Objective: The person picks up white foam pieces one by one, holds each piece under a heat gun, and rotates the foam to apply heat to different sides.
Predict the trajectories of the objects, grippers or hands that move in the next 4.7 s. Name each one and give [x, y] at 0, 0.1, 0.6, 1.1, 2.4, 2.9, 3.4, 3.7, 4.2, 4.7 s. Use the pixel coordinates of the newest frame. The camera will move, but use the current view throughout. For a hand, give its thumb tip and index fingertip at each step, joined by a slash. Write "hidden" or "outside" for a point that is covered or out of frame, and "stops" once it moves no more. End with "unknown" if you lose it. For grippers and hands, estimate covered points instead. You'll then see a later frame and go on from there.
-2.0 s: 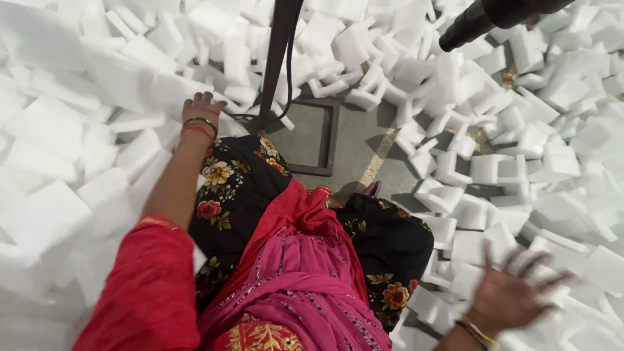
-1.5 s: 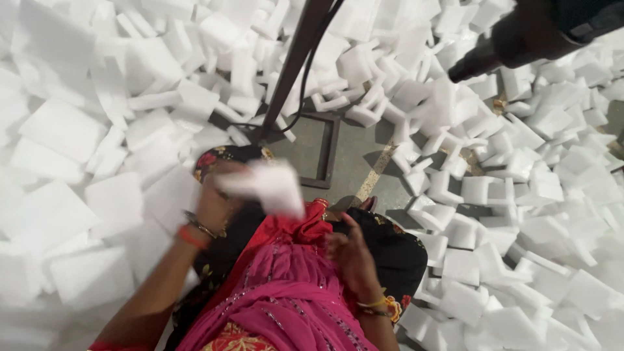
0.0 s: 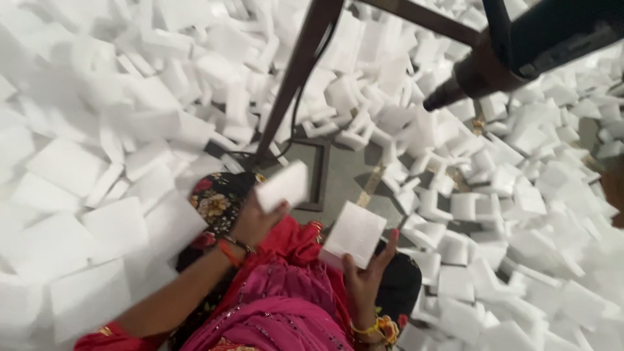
white L-shaped foam piece: [353, 235] [347, 235] [351, 257] [361, 267] [420, 174] [372, 267] [358, 263] [356, 262] [369, 222] [410, 112]
flat white foam square: [283, 187] [306, 216] [313, 242] [326, 251] [392, 167] [343, 260] [328, 253] [326, 253] [343, 215] [393, 98]
left hand: [285, 207]/[278, 191] [306, 239]/[310, 219] [319, 225]/[324, 216] [331, 235]/[332, 219] [391, 131]/[401, 111] [363, 273]/[353, 216] [345, 274]/[331, 213] [342, 267]/[333, 216] [329, 189]/[349, 187] [384, 58]/[402, 78]
right hand: [346, 254]/[394, 232] [334, 259]/[388, 231] [332, 280]/[389, 250] [341, 289]/[396, 259] [414, 191]/[455, 161] [363, 285]/[398, 244] [337, 300]/[389, 251] [337, 294]/[392, 255] [364, 238]/[400, 207] [435, 108]/[457, 89]

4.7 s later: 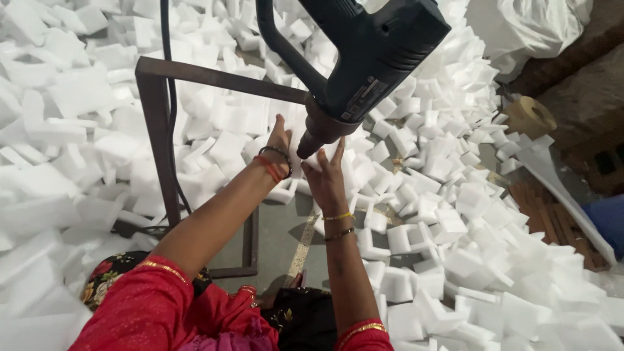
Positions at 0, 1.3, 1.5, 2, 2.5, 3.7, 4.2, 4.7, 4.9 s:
white L-shaped foam piece: [310, 156] [270, 286] [290, 291] hidden hidden hidden hidden hidden hidden
flat white foam square: [292, 146] [250, 292] [270, 294] hidden hidden hidden hidden hidden hidden
white L-shaped foam piece: hidden hidden hidden [25, 205] [229, 314] [271, 288] [267, 343] [290, 298] [278, 299]
flat white foam square: hidden hidden hidden hidden hidden [119, 212] [238, 325] [239, 287] [252, 311]
left hand: [278, 113]/[303, 127] [258, 304]/[237, 264] [230, 285]/[228, 275] [56, 213]/[46, 191] [190, 294]/[211, 287] [151, 249]/[124, 221] [218, 318]/[242, 297] [232, 308]/[221, 278] [226, 305]/[250, 300]
right hand: [320, 150]/[340, 131] [265, 318]/[296, 280] [299, 310]/[315, 274] [429, 317]/[425, 301] [240, 316]/[240, 293] [273, 305]/[269, 297] [283, 319]/[257, 317] [278, 321]/[292, 300] [271, 323]/[303, 294]

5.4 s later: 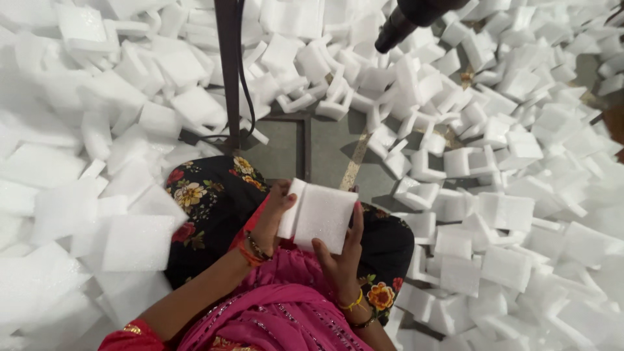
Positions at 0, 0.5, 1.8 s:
white L-shaped foam piece: [325, 218] [330, 220] [383, 107]
flat white foam square: [291, 209] [298, 211] [361, 95]
left hand: [292, 196]/[294, 186] [300, 205]/[295, 188] [350, 60]/[361, 55]
right hand: [315, 239]/[359, 204] [310, 252]/[363, 210] [397, 101]/[407, 75]

